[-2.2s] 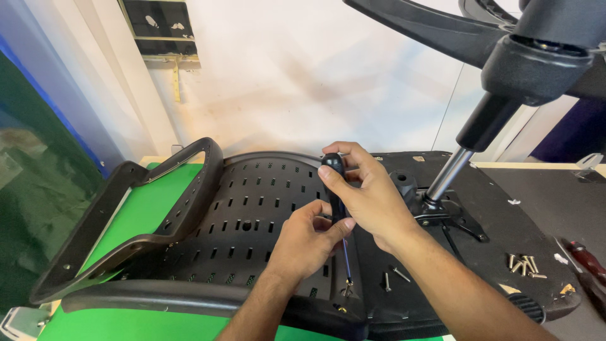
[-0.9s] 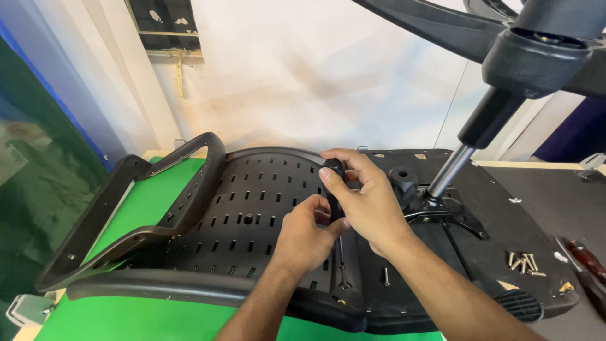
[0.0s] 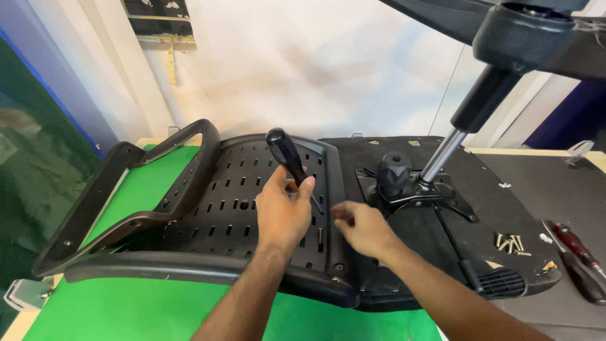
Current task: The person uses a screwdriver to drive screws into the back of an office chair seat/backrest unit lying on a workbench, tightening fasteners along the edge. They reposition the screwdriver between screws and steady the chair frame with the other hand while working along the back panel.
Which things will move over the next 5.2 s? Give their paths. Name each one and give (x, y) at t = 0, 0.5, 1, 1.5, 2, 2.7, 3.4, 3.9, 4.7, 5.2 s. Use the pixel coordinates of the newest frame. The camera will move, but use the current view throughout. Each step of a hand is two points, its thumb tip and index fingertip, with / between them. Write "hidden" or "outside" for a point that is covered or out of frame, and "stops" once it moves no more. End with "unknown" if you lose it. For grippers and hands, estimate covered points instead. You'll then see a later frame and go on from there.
black-handled screwdriver: (292, 166) (295, 167) (344, 171) (466, 226) (490, 224) (464, 202) (328, 176) (308, 188) stops
silver screw: (320, 235) (318, 226) hidden hidden hidden (481, 208) hidden hidden (303, 264) hidden
left hand: (311, 181)/(302, 173) (312, 188)/(307, 182) (359, 189)/(359, 176) (485, 233)/(490, 230) (511, 229)/(514, 228) (493, 207)/(490, 198) (350, 180)/(342, 180) (319, 205)/(315, 209) (316, 215)/(322, 207) (314, 221)/(324, 218)
right hand: (335, 222)/(332, 208) (318, 244)/(321, 229) (359, 218)/(353, 215) (457, 218)/(452, 210) (481, 236)/(482, 229) (467, 218)/(467, 209) (344, 252)/(343, 241) (311, 263)/(314, 259) (316, 173)/(302, 172) (295, 190)/(300, 163)

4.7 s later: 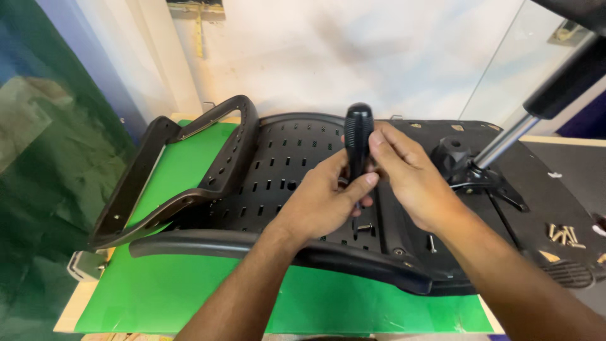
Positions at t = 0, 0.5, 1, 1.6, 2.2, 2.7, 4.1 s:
black-handled screwdriver: (357, 156) (368, 155) (377, 155) (381, 155) (384, 159) (397, 167) (384, 172)
brass-colored screw: hidden hidden hidden hidden (372, 242) (390, 248) (413, 252)
left hand: (375, 178)/(374, 170) (380, 184)/(379, 180) (388, 185)/(388, 182) (394, 190)/(377, 198) (388, 191)/(396, 185) (408, 201)/(380, 197) (401, 199)/(364, 202)
right hand: (373, 134)/(349, 136) (361, 153)/(358, 124) (371, 154)/(368, 124) (374, 129)/(390, 105) (388, 127)/(383, 107) (403, 130)/(385, 113) (383, 128)/(376, 123)

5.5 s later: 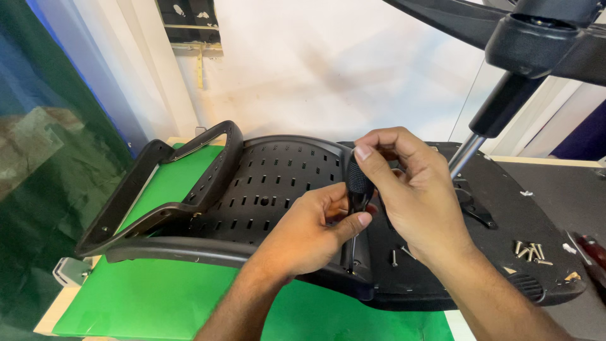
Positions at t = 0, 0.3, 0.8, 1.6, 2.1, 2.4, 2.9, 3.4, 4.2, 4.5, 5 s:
left hand: (373, 219)/(370, 215) (376, 223)/(338, 223) (369, 222)/(352, 222) (375, 220)/(345, 214) (370, 219)/(343, 212) (369, 218)/(361, 208) (376, 223)/(358, 211) (373, 224)/(344, 217) (373, 219)/(367, 207) (374, 223)/(357, 217) (373, 221)/(373, 217)
right hand: (360, 151)/(354, 151) (351, 157)/(346, 152) (364, 150)/(358, 151) (356, 154)/(354, 149) (360, 148)/(355, 148) (360, 148)/(352, 145) (359, 153)/(353, 148) (362, 151)/(359, 152) (362, 154)/(357, 149) (373, 150)/(363, 137) (372, 153)/(360, 146)

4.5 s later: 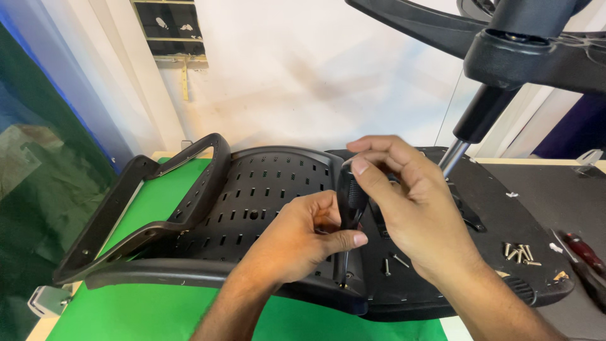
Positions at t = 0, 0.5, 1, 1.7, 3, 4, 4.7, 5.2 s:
left hand: (364, 239)/(347, 234) (363, 238)/(363, 233) (368, 238)/(363, 224) (361, 239)/(365, 222) (359, 240)/(358, 231) (368, 237)/(329, 232) (359, 237)/(340, 228) (366, 234)/(365, 219)
right hand: (360, 166)/(349, 153) (359, 169)/(347, 162) (357, 170)/(351, 169) (352, 170)/(347, 160) (342, 172)/(330, 163) (347, 168)/(340, 162) (352, 168)/(337, 163) (344, 174)/(331, 159)

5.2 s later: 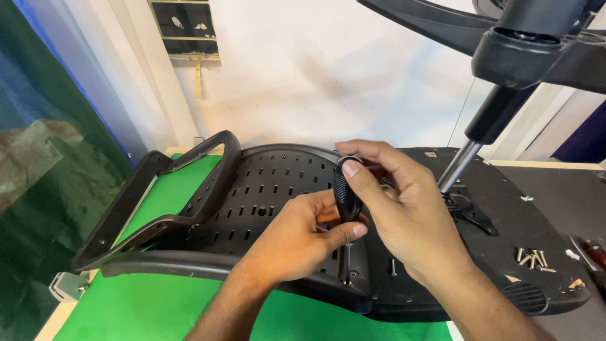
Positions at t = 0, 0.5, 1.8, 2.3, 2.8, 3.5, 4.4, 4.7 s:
black-handled screwdriver: (347, 201) (352, 203) (353, 204) (353, 205) (354, 206) (358, 206) (360, 206) (365, 207)
brass-colored screw: (347, 283) (349, 286) (348, 287) (347, 287) (346, 289) (348, 287) (356, 293) (361, 293)
left hand: (370, 228)/(369, 215) (377, 233)/(333, 230) (369, 235)/(336, 233) (365, 235)/(354, 230) (370, 236)/(349, 231) (372, 230)/(360, 216) (374, 232)/(349, 241) (388, 228)/(345, 235)
right hand: (350, 169)/(337, 154) (347, 168)/(344, 163) (359, 162)/(352, 163) (360, 164)/(349, 158) (356, 162)/(346, 162) (360, 163)/(348, 162) (373, 157)/(356, 157) (360, 168)/(354, 166)

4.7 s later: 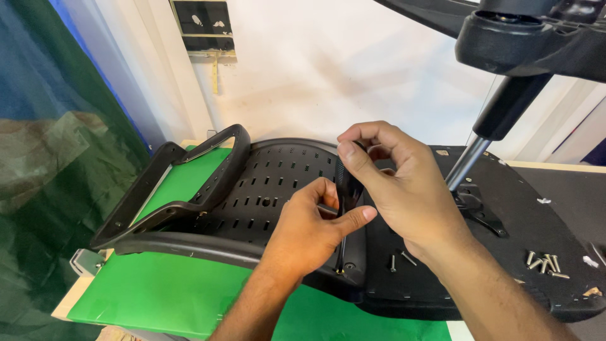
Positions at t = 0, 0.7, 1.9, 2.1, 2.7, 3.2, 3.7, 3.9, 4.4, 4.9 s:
left hand: (372, 212)/(330, 217) (367, 206)/(344, 202) (361, 209)/(334, 211) (369, 208)/(334, 206) (366, 211)/(331, 207) (362, 218)/(339, 224) (372, 213)/(359, 206) (366, 215)/(332, 219) (368, 218)/(362, 218) (367, 216)/(339, 223)
right hand: (342, 150)/(339, 149) (352, 145)/(349, 139) (362, 142)/(352, 133) (351, 152)/(347, 141) (355, 145)/(347, 144) (357, 150)/(346, 144) (356, 149)/(349, 148) (361, 151)/(353, 135) (361, 149)/(349, 141) (357, 149)/(347, 141)

